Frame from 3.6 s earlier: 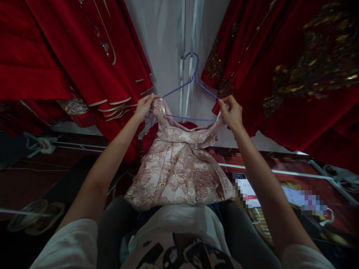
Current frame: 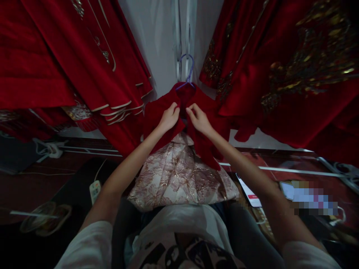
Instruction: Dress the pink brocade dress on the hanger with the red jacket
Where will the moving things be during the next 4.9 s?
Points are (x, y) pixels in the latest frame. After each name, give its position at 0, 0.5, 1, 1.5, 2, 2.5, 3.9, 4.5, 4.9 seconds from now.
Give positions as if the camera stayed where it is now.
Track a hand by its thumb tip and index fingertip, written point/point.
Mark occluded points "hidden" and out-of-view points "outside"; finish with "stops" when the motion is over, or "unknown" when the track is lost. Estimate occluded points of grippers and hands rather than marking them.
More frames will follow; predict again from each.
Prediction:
left hand: (178, 107)/(179, 110) (178, 117)/(178, 114) (180, 122)/(182, 122) (183, 123)/(185, 123) (185, 123)/(184, 126) (185, 122)/(188, 122) (169, 134)/(168, 129) (171, 132)/(170, 129) (170, 132)/(170, 129)
right hand: (189, 107)/(190, 113) (189, 115)/(186, 113) (184, 119)/(185, 115) (185, 121)/(184, 114) (186, 122)/(186, 114) (188, 126)/(188, 115) (176, 131)/(177, 128) (175, 129)/(173, 128) (174, 128)/(173, 128)

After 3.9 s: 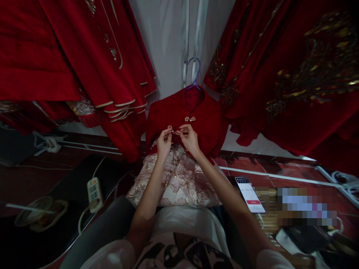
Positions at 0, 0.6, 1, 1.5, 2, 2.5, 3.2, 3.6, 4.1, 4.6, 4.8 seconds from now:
left hand: (172, 135)/(171, 129) (174, 132)/(173, 129) (173, 132)/(173, 129) (173, 131)/(172, 129) (165, 145)/(165, 142) (169, 141)/(166, 140) (165, 140)/(165, 139) (167, 141)/(166, 138) (166, 144)/(165, 139) (168, 142)/(168, 139) (169, 142)/(167, 140)
right hand: (179, 132)/(181, 129) (178, 130)/(176, 129) (178, 129)/(176, 128) (178, 129)/(176, 128) (185, 142)/(184, 140) (180, 156)/(183, 147) (170, 140)/(169, 138) (170, 138)/(169, 136) (173, 140)/(172, 137) stops

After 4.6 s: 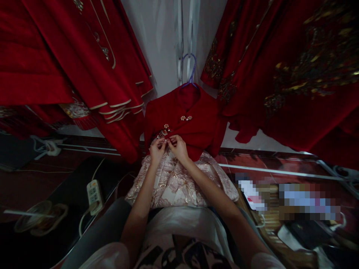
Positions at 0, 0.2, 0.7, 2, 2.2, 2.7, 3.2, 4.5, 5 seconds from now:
pink brocade dress: (179, 174) (179, 174) (179, 174) (179, 174) (179, 174) (179, 174) (179, 174) (182, 167) (182, 171)
red jacket with flower clasps: (185, 121) (185, 121) (185, 121) (186, 124) (186, 124) (186, 124) (187, 118) (154, 136) (154, 136)
left hand: (166, 142)/(165, 139) (166, 141)/(165, 140) (168, 142)/(165, 141) (187, 124)/(187, 120) (190, 121)/(189, 118) (190, 117)/(190, 116) (164, 112)/(162, 101) (155, 101)/(155, 102) (162, 123)/(163, 124)
right hand: (170, 141)/(170, 139) (169, 141)/(170, 140) (171, 143)/(171, 142) (199, 161)/(195, 159) (203, 160)/(199, 158) (194, 138)/(194, 139) (186, 110)/(201, 108) (231, 102)/(230, 105) (217, 137)/(218, 140)

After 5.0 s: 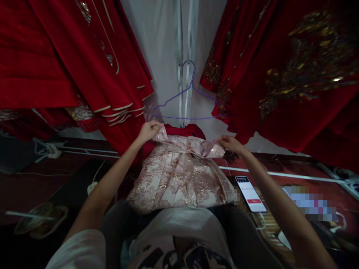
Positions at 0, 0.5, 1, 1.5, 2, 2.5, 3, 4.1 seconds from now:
pink brocade dress: (181, 173) (183, 169) (181, 169) (181, 169) (174, 169) (174, 166) stops
red jacket with flower clasps: (179, 131) (179, 131) (179, 131) (179, 131) (179, 131) (179, 131) (179, 131) (143, 128)
left hand: (162, 125)/(163, 126) (190, 131)/(189, 133) (190, 131)/(190, 134) (190, 131)/(192, 133) (180, 124)/(183, 125) (147, 115)/(148, 117) (149, 107)/(155, 110) (153, 101)/(152, 101)
right hand: (215, 138)/(217, 142) (227, 107)/(226, 108) (241, 116)/(239, 118) (238, 107)/(236, 108) (216, 101)/(215, 103) (218, 99)/(217, 102) stops

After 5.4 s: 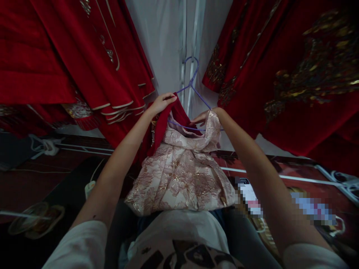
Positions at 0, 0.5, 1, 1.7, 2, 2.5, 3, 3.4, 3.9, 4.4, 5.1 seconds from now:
red jacket with flower clasps: (164, 120) (165, 120) (174, 116) (192, 114) (192, 114) (187, 124) stops
purple wire hanger: (190, 103) (190, 103) (189, 103) (193, 100) (194, 99) (192, 87) stops
left hand: (178, 98)/(175, 101) (179, 99)/(176, 102) (177, 98)/(174, 100) (180, 100)/(177, 101) (182, 102)/(179, 103) (186, 116)/(187, 117) (182, 126)/(179, 125) (183, 129)/(185, 127) (187, 129)/(187, 128) (187, 127)/(191, 126) (174, 137)/(175, 140)

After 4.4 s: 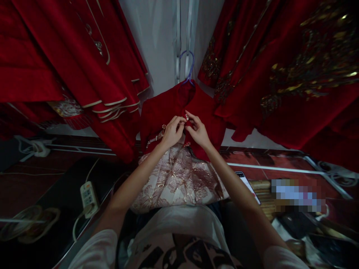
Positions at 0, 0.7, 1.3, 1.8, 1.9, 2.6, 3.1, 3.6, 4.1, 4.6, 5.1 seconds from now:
left hand: (183, 123)/(188, 122) (170, 134)/(171, 137) (165, 134)/(165, 130) (166, 131)/(166, 126) (166, 130)/(166, 126) (166, 130)/(166, 128) (163, 147)/(165, 144) (176, 150)/(178, 147) (170, 145)/(170, 142) (166, 142)/(166, 140) (168, 143)/(167, 140)
right hand: (187, 127)/(185, 112) (183, 136)/(183, 130) (175, 133)/(177, 131) (170, 127)/(170, 125) (170, 126)/(169, 125) (171, 127)/(170, 127) (179, 144)/(182, 140) (189, 150)/(191, 148) (180, 158)/(182, 151) (168, 144)/(171, 138) (169, 140)/(172, 140)

